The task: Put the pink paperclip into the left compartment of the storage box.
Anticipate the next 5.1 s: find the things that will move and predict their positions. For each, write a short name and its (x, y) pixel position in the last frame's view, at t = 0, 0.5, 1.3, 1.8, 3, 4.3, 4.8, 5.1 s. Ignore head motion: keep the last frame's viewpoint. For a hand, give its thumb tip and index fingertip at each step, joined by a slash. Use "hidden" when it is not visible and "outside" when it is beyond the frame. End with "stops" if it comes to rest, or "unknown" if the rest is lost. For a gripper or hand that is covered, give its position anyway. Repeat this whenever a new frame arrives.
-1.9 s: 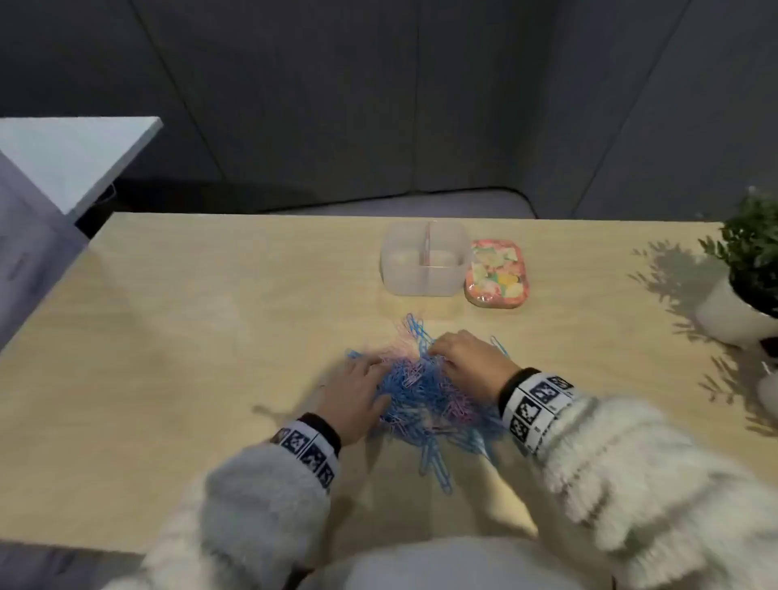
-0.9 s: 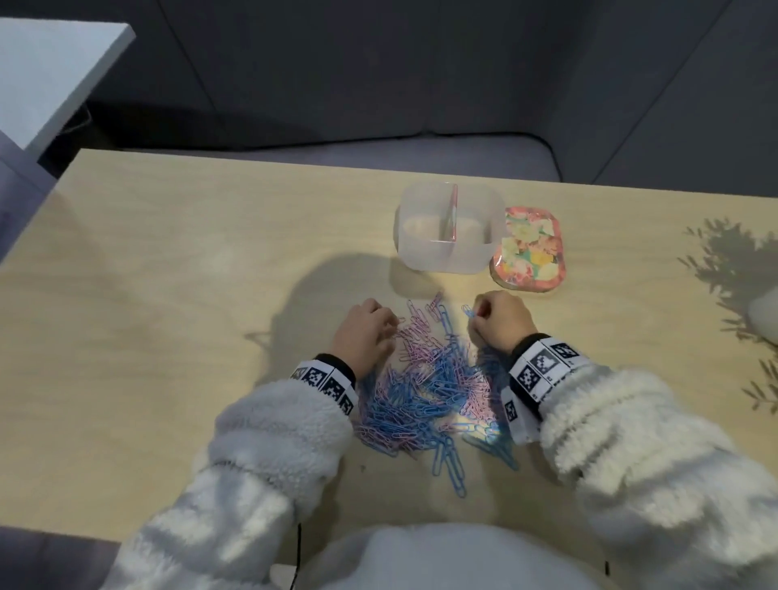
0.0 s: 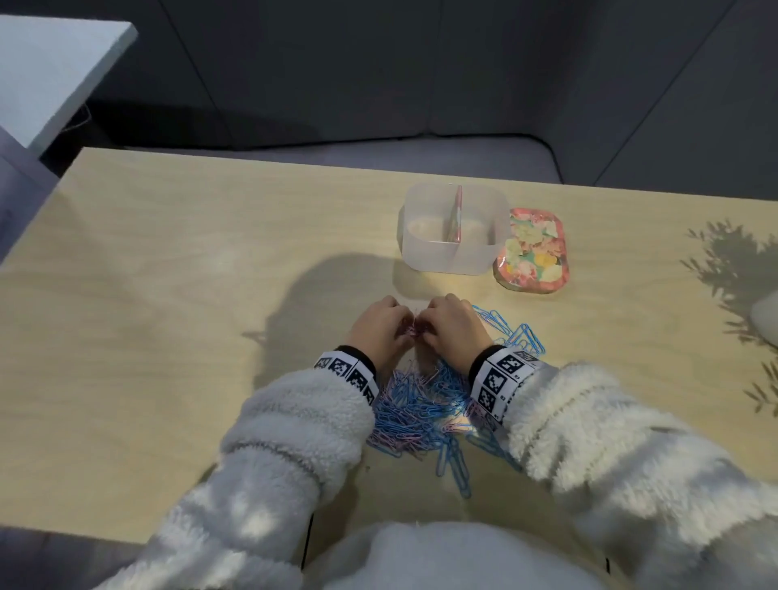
small bunch of pink paperclips: (416, 326) (438, 254) (459, 234) (427, 229) hidden hidden hidden hidden
small bunch of pink paperclips: hidden (421, 336) (421, 336) (401, 336) (425, 237) (428, 230) hidden hidden
small bunch of pink paperclips: hidden hidden hidden hidden (419, 341) (429, 348) (442, 210) (452, 209)
left hand: (412, 338)/(409, 322) (406, 321)/(404, 321) (428, 220)/(427, 226) (402, 348)/(388, 327) (421, 248)/(426, 251) (413, 341)/(411, 339) (409, 326)/(411, 322) (426, 235)/(430, 237)
right hand: (422, 328)/(418, 321) (432, 254)/(433, 254) (473, 225)/(454, 226) (415, 338)/(422, 331) (459, 206)/(447, 205) (442, 349)/(437, 342) (440, 212)/(440, 216) (457, 196)/(451, 215)

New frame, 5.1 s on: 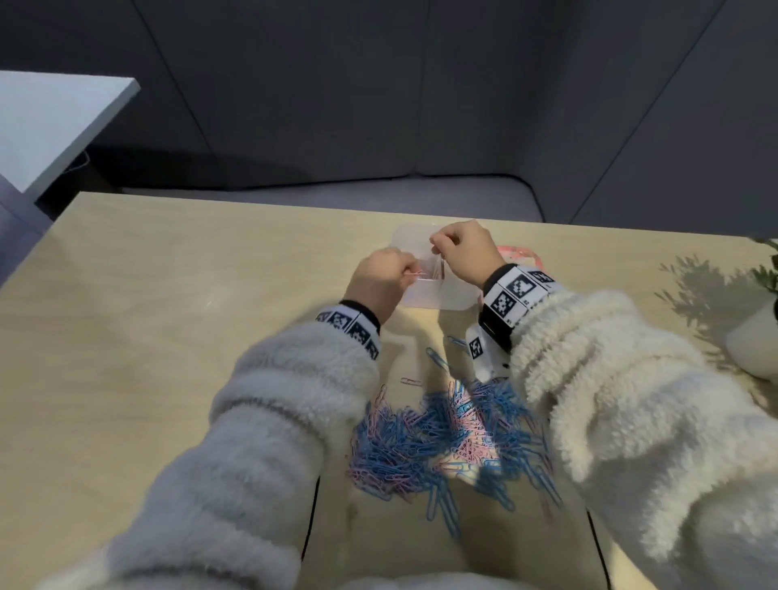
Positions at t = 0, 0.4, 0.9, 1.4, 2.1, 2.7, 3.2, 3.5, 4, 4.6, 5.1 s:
small bunch of pink paperclips: (435, 248) (415, 265) hidden hidden hidden hidden hidden hidden hidden hidden hidden
small bunch of blue paperclips: hidden hidden (356, 384) (408, 343) (423, 344) stops
blue paperclip: hidden hidden hidden hidden hidden (355, 425) (353, 409) (353, 409) (367, 377) (387, 363) (387, 363)
small bunch of pink paperclips: hidden hidden (339, 403) (344, 405) (344, 388) (341, 404) (339, 381) (328, 386) (335, 393) (372, 362) (426, 261)
left hand: (411, 273)/(415, 274) (383, 290)/(388, 282) (336, 418)/(339, 394) (342, 405)/(340, 403) (343, 390)/(343, 389) (358, 398)/(338, 418) (348, 377)/(348, 385) (325, 372)/(327, 378) (339, 392)/(342, 398) (376, 360)/(370, 366) (424, 263)/(422, 247)
right hand: (439, 236)/(435, 253) (431, 309)/(419, 310) (359, 385)/(365, 377) (415, 348)/(415, 357) (402, 381)/(396, 381) (371, 422)/(363, 421) (420, 391)/(422, 394) (424, 370)/(419, 377) (379, 381)/(380, 378) (405, 413)/(405, 409) (460, 299)/(452, 300)

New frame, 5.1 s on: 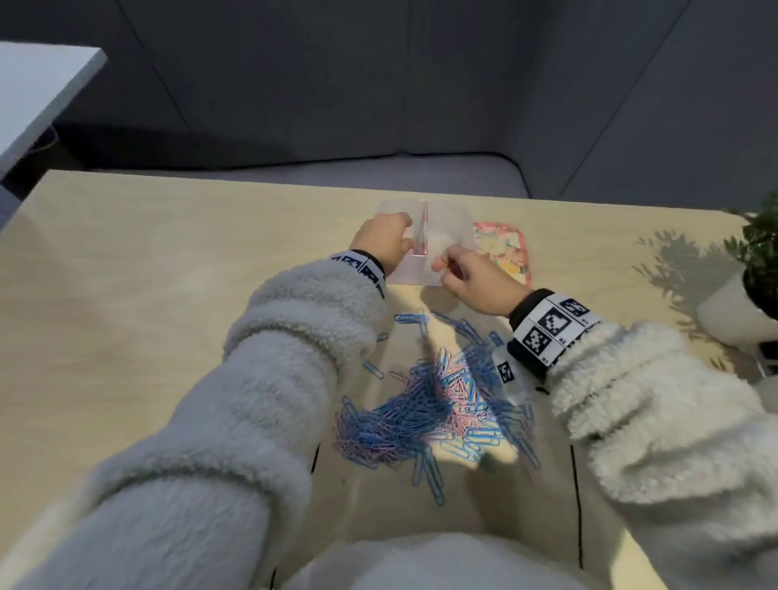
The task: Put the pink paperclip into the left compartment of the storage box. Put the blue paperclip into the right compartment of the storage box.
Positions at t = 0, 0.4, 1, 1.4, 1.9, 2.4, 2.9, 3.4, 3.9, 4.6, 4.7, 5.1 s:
small bunch of pink paperclips: (410, 237) (403, 241) (393, 248) hidden hidden hidden hidden hidden hidden hidden hidden hidden
small bunch of pink paperclips: hidden hidden (344, 428) (344, 425) (346, 418) (320, 409) (327, 410) (315, 394) (320, 430) (365, 296) (382, 251) (389, 248)
small bunch of pink paperclips: hidden hidden hidden hidden (394, 424) (375, 428) (377, 421) (388, 377) (351, 398) (395, 223) (401, 243) hidden
left hand: (407, 239)/(406, 223) (368, 337)/(369, 336) (343, 445)/(336, 425) (343, 440)/(342, 418) (339, 415)/(336, 412) (330, 381)/(323, 403) (347, 430)/(337, 417) (327, 399)/(328, 397) (332, 447)/(321, 438) (368, 299)/(366, 301) (380, 258)/(377, 256) (413, 235)/(406, 230)
right hand: (443, 274)/(435, 275) (389, 230)/(383, 230) (386, 449)/(368, 423) (382, 423)/(376, 416) (404, 372)/(394, 373) (379, 439)/(379, 437) (375, 428)/(379, 422) (385, 388)/(378, 387) (350, 404)/(359, 408) (404, 218)/(393, 231) (414, 218)/(395, 220) (486, 289)/(471, 288)

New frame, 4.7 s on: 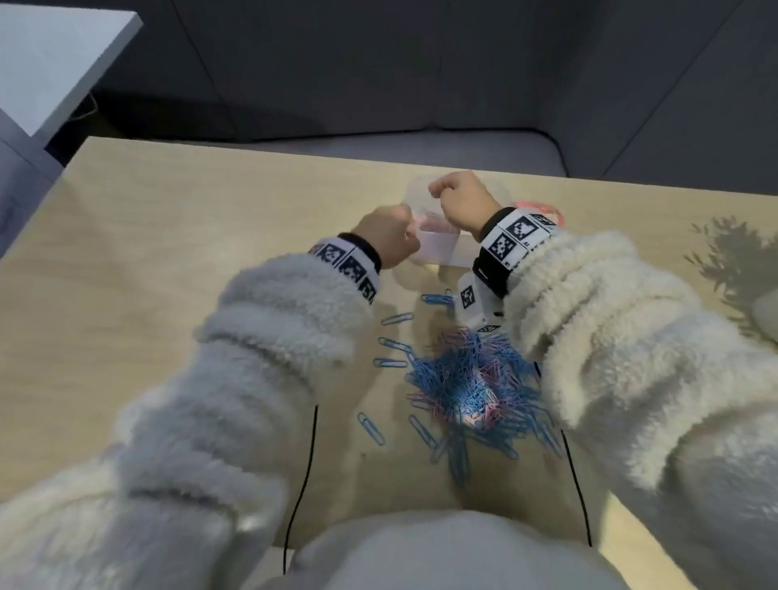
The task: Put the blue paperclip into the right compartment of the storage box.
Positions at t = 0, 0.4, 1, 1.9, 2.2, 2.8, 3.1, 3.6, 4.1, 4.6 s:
small bunch of pink paperclips: (413, 228) (421, 225) (431, 221) hidden hidden hidden hidden hidden hidden hidden
small bunch of pink paperclips: hidden hidden (457, 332) (430, 330) (425, 338) (422, 346) (425, 327) (441, 352) (429, 295) (428, 291)
left hand: (411, 235)/(407, 233) (447, 213)/(439, 207) (432, 373)/(437, 371) (427, 324)/(427, 325) (418, 328)/(432, 329) (420, 347)/(423, 342) (426, 329)/(433, 337) (443, 364)/(443, 355) (427, 294)/(441, 294) (432, 291)/(424, 292)
right hand: (448, 194)/(427, 196) (521, 273)/(505, 271) (503, 354)/(484, 356) (463, 332)/(463, 333) (467, 339)/(466, 333) (451, 355)/(467, 356) (456, 347)/(460, 360) (473, 333)/(476, 335) (483, 311)/(479, 308) (452, 298)/(451, 298)

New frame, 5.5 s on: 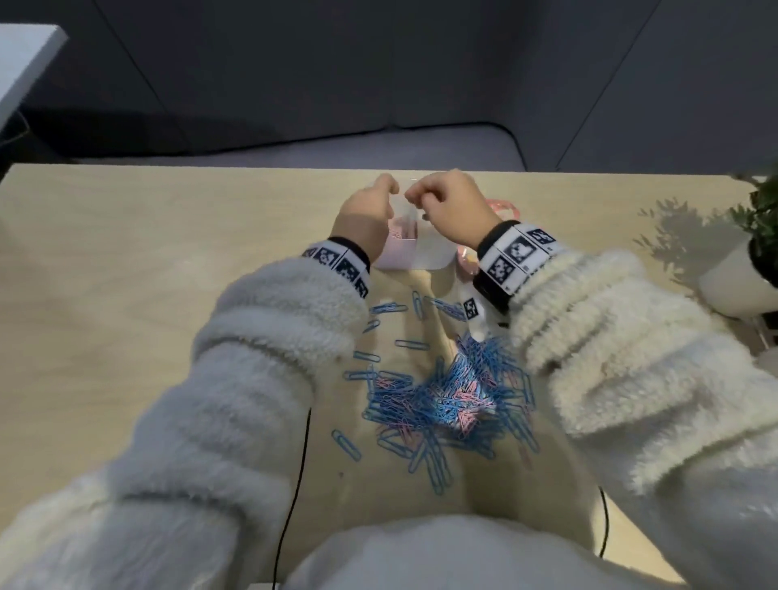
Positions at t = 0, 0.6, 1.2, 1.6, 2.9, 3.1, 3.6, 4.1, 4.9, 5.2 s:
small bunch of pink paperclips: hidden (467, 330) (475, 325) (473, 317) (487, 344) (485, 343) (519, 334) (526, 331) (535, 326) (534, 332)
left hand: (377, 214)/(391, 196) (447, 349)/(451, 344) (445, 352)/(446, 348) (429, 297)/(432, 297) (457, 315)/(458, 320) (464, 343)/(459, 338) (443, 314)/(436, 320) (452, 304)/(452, 316) (490, 339)/(487, 338) (481, 343)/(474, 340)
right hand: (435, 196)/(411, 199) (488, 344)/(466, 337) (473, 333)/(481, 338) (473, 327)/(473, 321) (485, 352)/(485, 351) (483, 352)/(488, 356) (516, 329)/(515, 341) (548, 351)/(555, 356) (530, 334)/(528, 336) (525, 344)/(536, 347)

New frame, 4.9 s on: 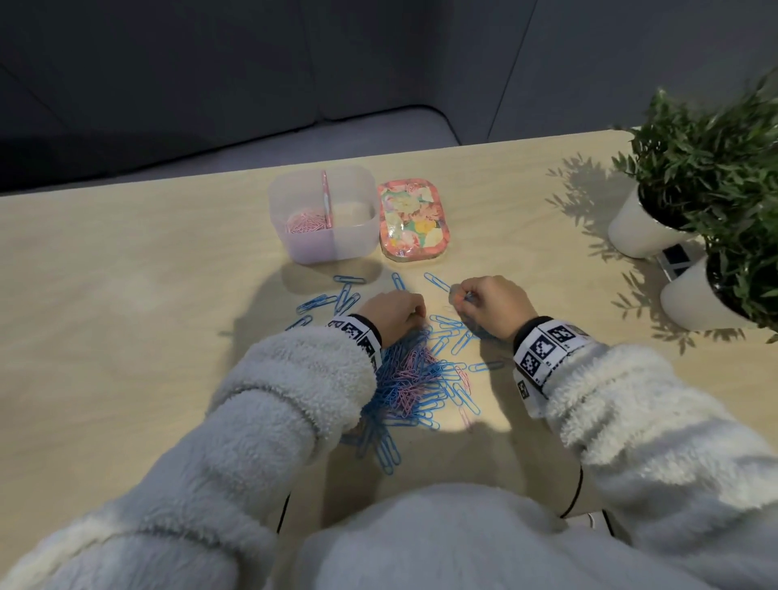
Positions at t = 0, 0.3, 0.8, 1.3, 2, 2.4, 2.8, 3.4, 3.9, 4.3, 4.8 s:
small bunch of pink paperclips: (462, 296) (461, 302) (493, 332) (482, 325) (520, 333) (512, 344) (371, 229) (343, 226) (321, 224) (303, 222) hidden
left hand: (422, 316)/(420, 315) (414, 322)/(409, 319) (404, 305)/(406, 304) (449, 347)/(448, 362) (463, 376)/(457, 366) (446, 352)/(431, 356) (335, 296)/(324, 303) (299, 208)/(295, 207) (334, 248)/(348, 244) (376, 373)/(373, 348) (406, 345)/(393, 341)
right hand: (458, 305)/(457, 307) (456, 314)/(463, 316) (489, 341)/(498, 348) (480, 336)/(481, 338) (506, 346)/(514, 351) (502, 358)/(513, 361) (378, 236)/(366, 236) (356, 193)/(328, 189) (415, 331)/(416, 335) (431, 357)/(423, 348) (450, 331)/(446, 332)

